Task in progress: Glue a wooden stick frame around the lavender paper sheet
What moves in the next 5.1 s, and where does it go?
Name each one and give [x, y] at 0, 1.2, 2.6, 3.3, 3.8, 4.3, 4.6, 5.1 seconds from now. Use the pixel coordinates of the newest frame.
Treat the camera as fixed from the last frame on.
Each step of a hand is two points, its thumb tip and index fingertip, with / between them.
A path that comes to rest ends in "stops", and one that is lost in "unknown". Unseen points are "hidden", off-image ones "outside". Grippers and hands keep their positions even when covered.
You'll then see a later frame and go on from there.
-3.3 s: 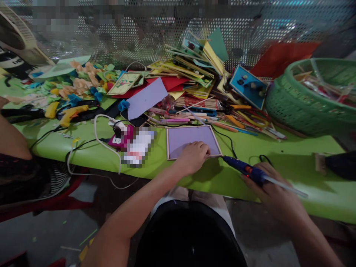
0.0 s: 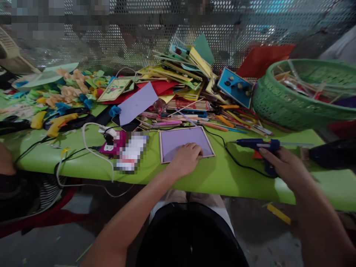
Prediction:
lavender sheet with wooden stick frame: [185, 143] [186, 143] [185, 142] [185, 144] [185, 145] [187, 155] [187, 157] [190, 168]
left hand: [200, 155]/[200, 156] [190, 171]/[192, 159] [189, 170]/[190, 159] [183, 169]/[184, 158] [176, 172]/[179, 166] [184, 179]/[191, 168] [172, 167]/[177, 157] [177, 199]/[185, 187]

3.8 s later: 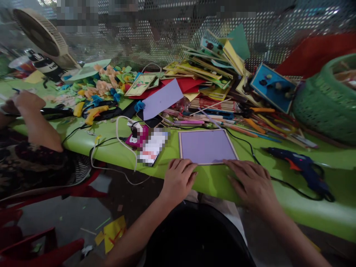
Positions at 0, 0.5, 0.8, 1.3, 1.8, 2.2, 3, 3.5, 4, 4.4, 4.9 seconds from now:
lavender sheet with wooden stick frame: [206, 146] [209, 157] [208, 159] [210, 170] [213, 172] [223, 175] [222, 174] [222, 171] stops
left hand: [195, 172]/[198, 166] [204, 180]/[212, 171] [191, 166]/[197, 156] [196, 198]/[204, 188] [199, 151]/[202, 145] [194, 156]/[197, 150] [201, 149]/[202, 142] [188, 145]/[193, 141] [188, 148]/[196, 143] stops
right hand: [231, 175]/[225, 162] [253, 174]/[246, 164] [241, 181]/[233, 167] [230, 174]/[226, 157] [235, 170]/[228, 159] [238, 156]/[228, 149] [238, 161]/[225, 152] [225, 154]/[215, 147] [219, 155]/[209, 148] [219, 155]/[208, 145] [222, 155]/[211, 148]

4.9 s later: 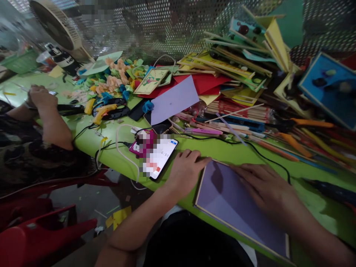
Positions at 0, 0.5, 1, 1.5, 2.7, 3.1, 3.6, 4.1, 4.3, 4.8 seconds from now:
lavender sheet with wooden stick frame: [241, 202] [241, 203] [241, 202] [242, 205] [241, 206] [242, 205] [242, 206] [242, 206] [241, 212] [245, 212]
left hand: [198, 163]/[210, 159] [196, 163]/[210, 156] [196, 162]/[209, 156] [198, 163]/[209, 159] [198, 163]/[210, 159] [198, 164]/[209, 160] [199, 164]/[210, 159] [200, 161]/[209, 151] [205, 155]/[209, 144] [203, 152]/[210, 147]
right hand: [242, 180]/[229, 167] [242, 181]/[230, 168] [241, 181]/[230, 168] [240, 181]/[229, 168] [240, 181]/[229, 168] [240, 180]/[229, 168] [240, 181]/[228, 168] [242, 182]/[231, 166] [237, 194]/[225, 172] [257, 191]/[239, 180]

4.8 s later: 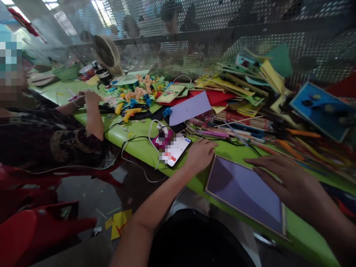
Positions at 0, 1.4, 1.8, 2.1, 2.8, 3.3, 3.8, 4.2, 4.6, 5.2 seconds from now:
lavender sheet with wooden stick frame: [246, 191] [245, 190] [244, 191] [245, 189] [236, 184] [233, 192] stops
left hand: [213, 148]/[219, 145] [207, 154]/[218, 154] [206, 155]/[218, 155] [207, 153]/[217, 153] [210, 155]/[216, 143] [211, 156]/[219, 146] [212, 157]/[217, 148] [214, 156]/[222, 151] [215, 157]/[221, 152] [213, 154]/[217, 148]
right hand: [255, 170]/[242, 163] [250, 171]/[238, 165] [249, 172]/[238, 166] [258, 167]/[248, 161] [271, 161]/[267, 157] [246, 173]/[233, 163] [244, 173]/[233, 163] [248, 172]/[236, 165] [246, 174]/[236, 167] [246, 174]/[236, 167]

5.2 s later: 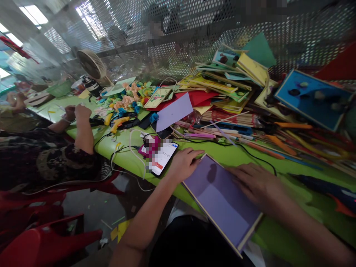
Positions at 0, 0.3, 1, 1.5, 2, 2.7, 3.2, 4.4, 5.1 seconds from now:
lavender sheet with wooden stick frame: [222, 200] [223, 200] [223, 196] [223, 192] [222, 178] [222, 176] [225, 175] [224, 176] [225, 180]
left hand: [199, 159]/[204, 152] [199, 160]/[199, 156] [201, 161]/[197, 158] [209, 154]/[204, 156] [200, 143]/[194, 144] [194, 144]/[189, 146] [189, 140]/[189, 145] [192, 141]/[191, 148] [194, 141]/[192, 149]
right hand: [235, 177]/[225, 170] [237, 176]/[238, 180] [238, 175]/[242, 178] [241, 174]/[240, 171] [268, 163]/[267, 158] [265, 157]/[262, 163] [265, 159]/[263, 162] [261, 159]/[264, 163] [259, 160]/[261, 162]

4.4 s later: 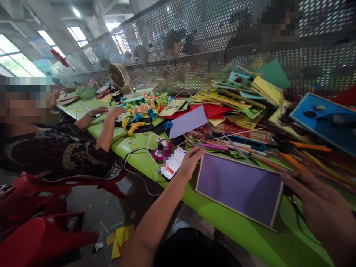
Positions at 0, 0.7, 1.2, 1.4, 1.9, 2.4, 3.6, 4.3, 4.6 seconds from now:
lavender sheet with wooden stick frame: [238, 187] [239, 190] [237, 193] [238, 192] [237, 193] [238, 195] [239, 194] [237, 198] [238, 199]
left hand: [207, 149]/[204, 155] [209, 149]/[205, 157] [211, 152]/[206, 157] [208, 149]/[206, 154] [212, 153]/[207, 157] [213, 154]/[208, 158] [211, 153]/[207, 158] [214, 155]/[208, 160] [217, 158]/[211, 162]
right hand: [277, 173]/[280, 178] [274, 175]/[276, 178] [269, 177]/[270, 180] [270, 176]/[271, 180] [267, 176]/[269, 182] [266, 178]/[266, 183] [265, 179]/[266, 182] [261, 183]/[263, 185] [261, 183]/[262, 184]

